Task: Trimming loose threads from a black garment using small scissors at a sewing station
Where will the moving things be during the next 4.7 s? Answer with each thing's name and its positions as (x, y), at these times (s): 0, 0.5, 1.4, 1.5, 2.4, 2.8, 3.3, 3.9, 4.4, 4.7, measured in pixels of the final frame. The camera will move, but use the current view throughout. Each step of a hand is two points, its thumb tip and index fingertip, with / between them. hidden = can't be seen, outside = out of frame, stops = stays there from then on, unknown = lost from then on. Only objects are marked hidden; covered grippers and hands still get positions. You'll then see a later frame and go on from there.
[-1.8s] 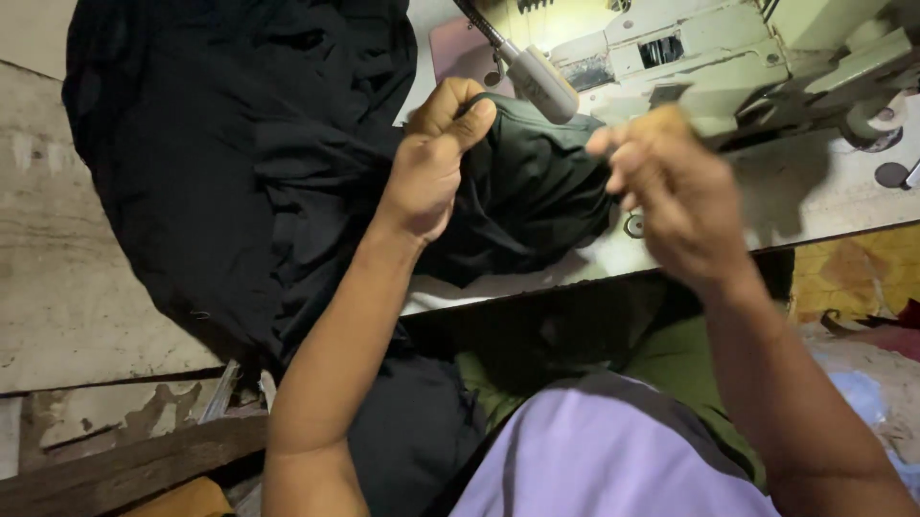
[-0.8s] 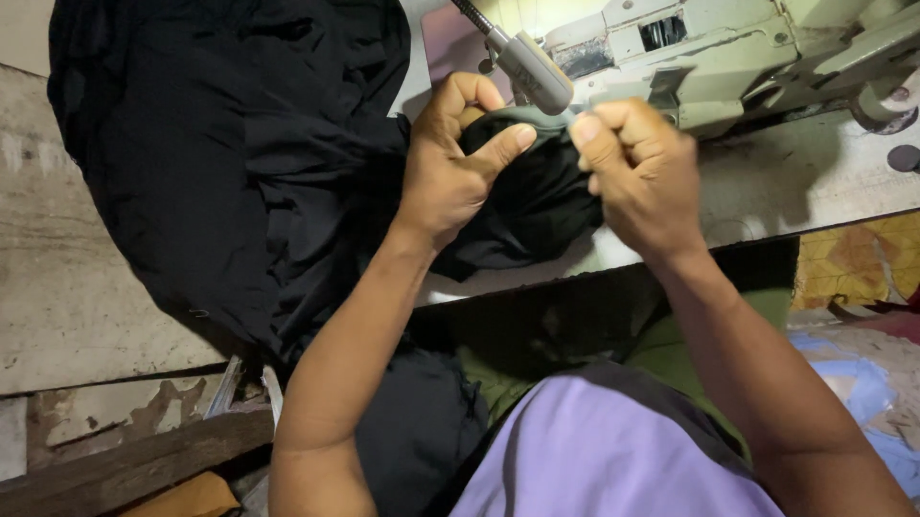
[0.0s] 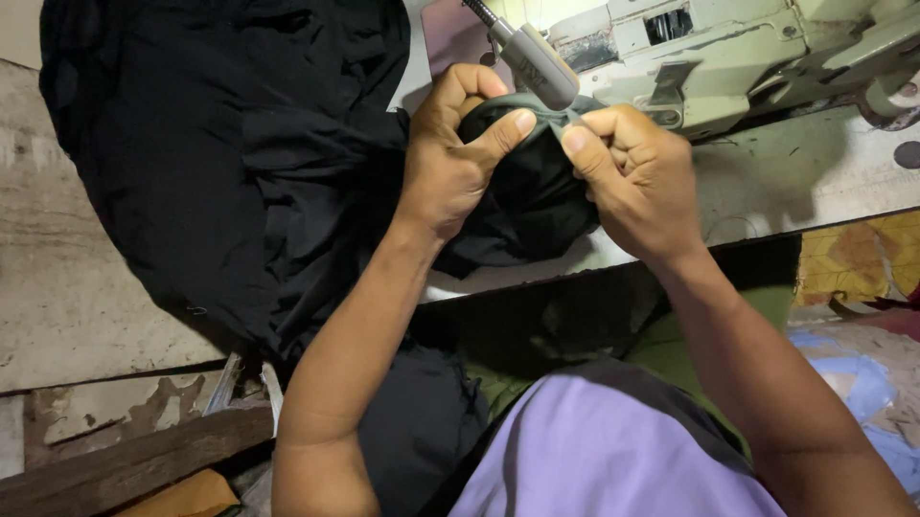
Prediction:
small thread scissors: (575, 122) (580, 117) (576, 118) (574, 119) (573, 120) (593, 96) (631, 149) (627, 129) (602, 138) (674, 103)
right hand: (571, 134)/(574, 153) (576, 126)/(580, 150) (571, 127)/(573, 149) (569, 127)/(572, 150) (567, 132)/(570, 149) (586, 104)/(583, 133) (568, 131)/(581, 115) (587, 91)/(589, 108) (547, 114)/(588, 151) (629, 75)/(629, 89)

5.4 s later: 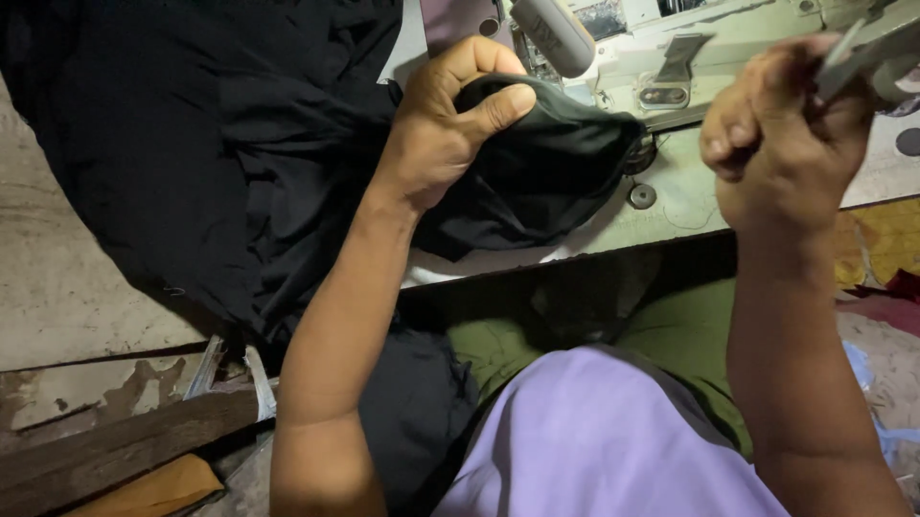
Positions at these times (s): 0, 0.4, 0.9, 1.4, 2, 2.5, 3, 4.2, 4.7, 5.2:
black garment: (285, 158) (286, 155) (287, 156) (290, 149) (282, 156) (281, 151) (274, 151) (275, 138) stops
small thread scissors: (838, 65) (905, 88) (610, 138) (795, 147) (722, 155) (644, 164) (649, 109) (612, 136) (599, 106) (619, 127)
left hand: (534, 92)/(519, 91) (532, 87)/(516, 90) (526, 95)/(509, 96) (387, 101)/(371, 104) (467, 233)/(459, 227) (477, 164)/(492, 162) (473, 86)/(471, 99) (504, 72)/(502, 81) (509, 73)/(507, 88) (512, 74)/(514, 85)
right hand: (779, 54)/(792, 58) (832, 67)/(828, 115) (572, 130)/(576, 125) (772, 134)/(760, 125) (668, 162)/(656, 145) (584, 147)/(578, 141) (602, 85)/(605, 107) (560, 137)/(570, 101) (559, 84)/(599, 117) (571, 120)/(571, 98)

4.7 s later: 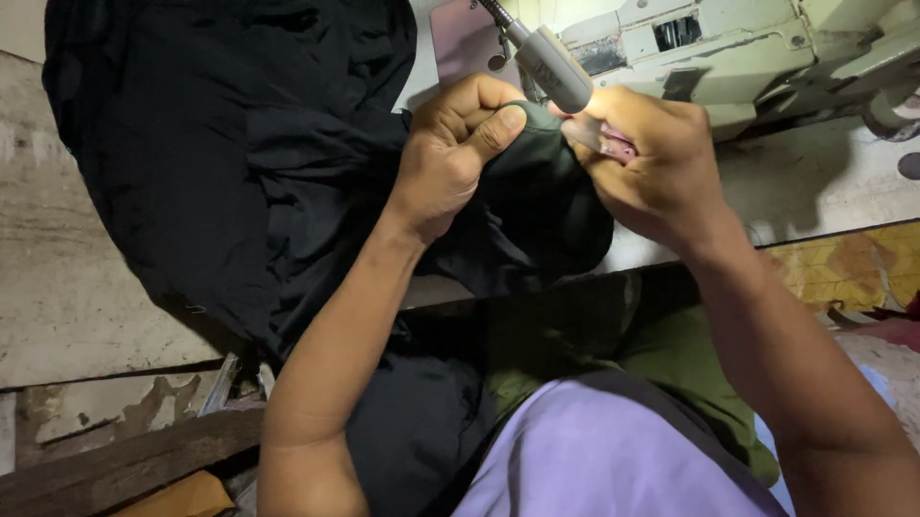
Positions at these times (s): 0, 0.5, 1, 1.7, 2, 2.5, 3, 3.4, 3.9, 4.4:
small thread scissors: (607, 141) (626, 162) (607, 151) (634, 139) (647, 132) (561, 229) (655, 223) (635, 196) (640, 162) (631, 155)
left hand: (522, 113)/(519, 126) (525, 113)/(526, 123) (539, 127)/(535, 133) (551, 141)/(544, 141) (577, 198)/(573, 175) (553, 189)/(547, 194) (544, 164)/(533, 166) (508, 179)/(517, 181) (517, 145)/(520, 163) (555, 164)/(548, 167)
right hand: (568, 121)/(607, 152) (580, 155)/(580, 135) (572, 137)/(570, 127) (622, 147)/(617, 155) (601, 154)/(598, 173) (537, 207)/(523, 215) (591, 206)/(589, 195) (581, 183)/(584, 207) (591, 157)/(598, 182) (580, 160)/(590, 190)

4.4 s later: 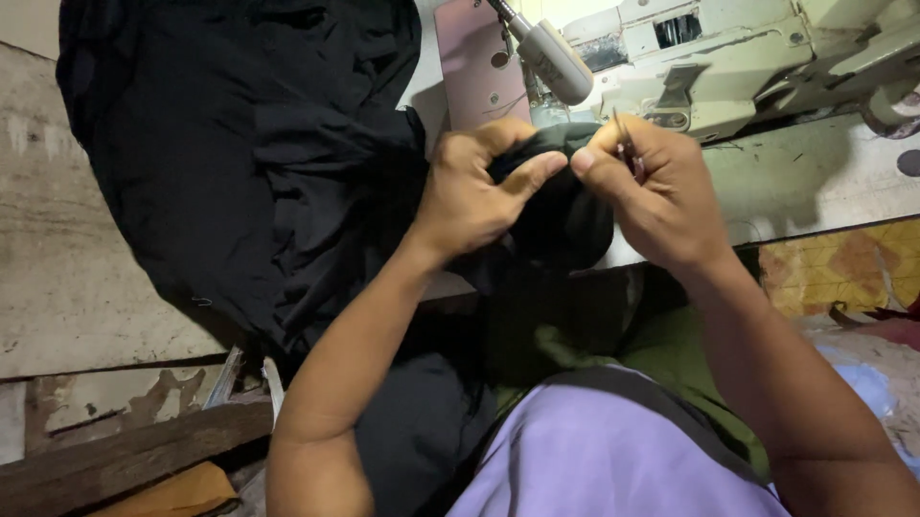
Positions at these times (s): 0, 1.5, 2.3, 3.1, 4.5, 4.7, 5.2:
black garment: (315, 171) (328, 160) (327, 162) (314, 168) (299, 176) (303, 177) (330, 160)
small thread scissors: (628, 148) (668, 89) (619, 135) (637, 178) (718, 116) (711, 112) (654, 136)
left hand: (554, 157)/(547, 159) (547, 112)/(531, 135) (557, 122)/(550, 132) (566, 136)/(546, 143) (523, 154)/(516, 178) (520, 138)/(503, 165) (545, 105)/(531, 138)
right hand: (579, 153)/(588, 182) (611, 82)/(654, 140) (576, 139)/(619, 175) (584, 170)/(623, 210) (657, 116)/(696, 160) (662, 105)/(694, 148) (690, 138)/(669, 173)

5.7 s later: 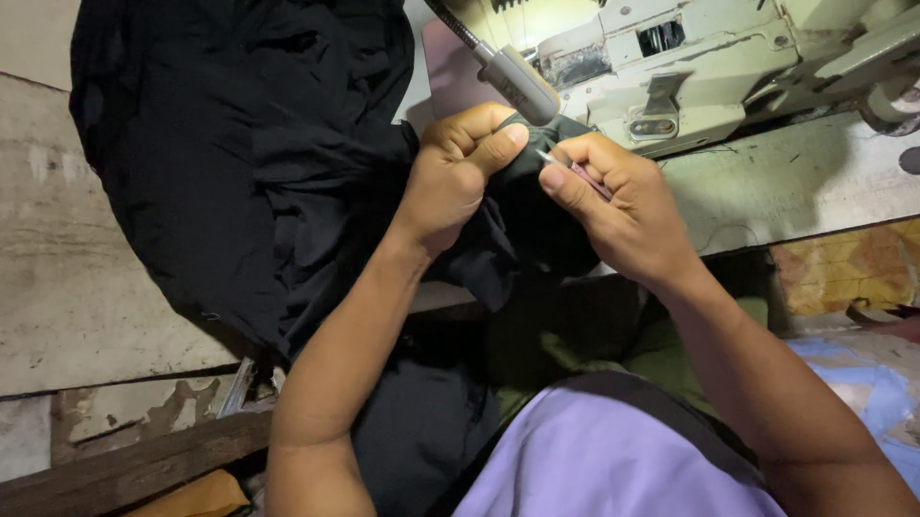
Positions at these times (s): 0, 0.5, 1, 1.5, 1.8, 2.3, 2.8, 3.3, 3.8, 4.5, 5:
black garment: (316, 184) (312, 186) (312, 186) (311, 185) (310, 185) (309, 180) (298, 191) (283, 209) (297, 193) (304, 179) (299, 188)
small thread scissors: (578, 172) (573, 167) (579, 171) (607, 162) (599, 167) (587, 172) (645, 237) (591, 201) (624, 130) (590, 156) (604, 148)
left hand: (527, 129)/(519, 157) (529, 131)/(523, 159) (527, 130)/(525, 158) (532, 134)/(530, 159) (521, 142)/(516, 166) (492, 128)/(488, 155) (503, 245)/(520, 230) (398, 223)/(433, 188) (472, 118)/(466, 148) (509, 141)/(501, 138) (463, 121)/(467, 142)
right hand: (549, 175)/(556, 184) (545, 164)/(543, 175) (549, 167)/(549, 174) (569, 142)/(569, 158) (548, 168)/(562, 128) (544, 173)/(549, 164) (575, 249)/(587, 205) (535, 197)/(546, 204) (573, 131)/(578, 147) (531, 160)/(551, 173) (559, 152)/(576, 174)

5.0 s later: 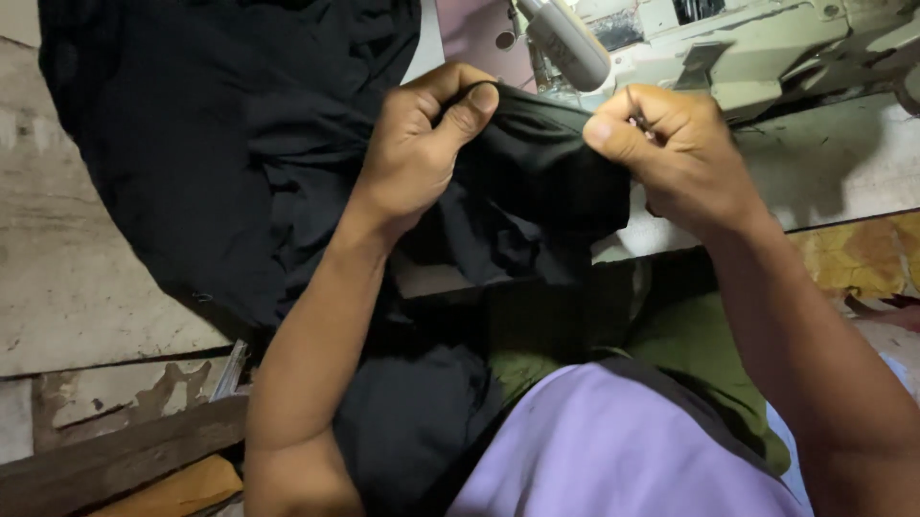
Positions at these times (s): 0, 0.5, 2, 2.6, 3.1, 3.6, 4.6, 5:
black garment: (308, 161) (308, 166) (304, 172) (308, 159) (312, 142) (308, 149) stops
small thread scissors: (641, 125) (633, 139) (666, 98) (649, 177) (639, 171) (631, 165) (628, 184) (630, 181)
left hand: (493, 89)/(494, 114) (507, 117)/(519, 112) (454, 93)/(447, 87) (480, 77)/(485, 76) (531, 70)/(516, 76) (525, 32)/outside (532, 33)/(510, 11) (523, 37)/(508, 14)
right hand: (591, 128)/(607, 153) (563, 149)/(584, 153) (607, 90)/(612, 104) (579, 205)/(589, 182) (614, 199)/(600, 189) (585, 139)/(574, 124) (578, 162)/(566, 149) (578, 161)/(570, 146)

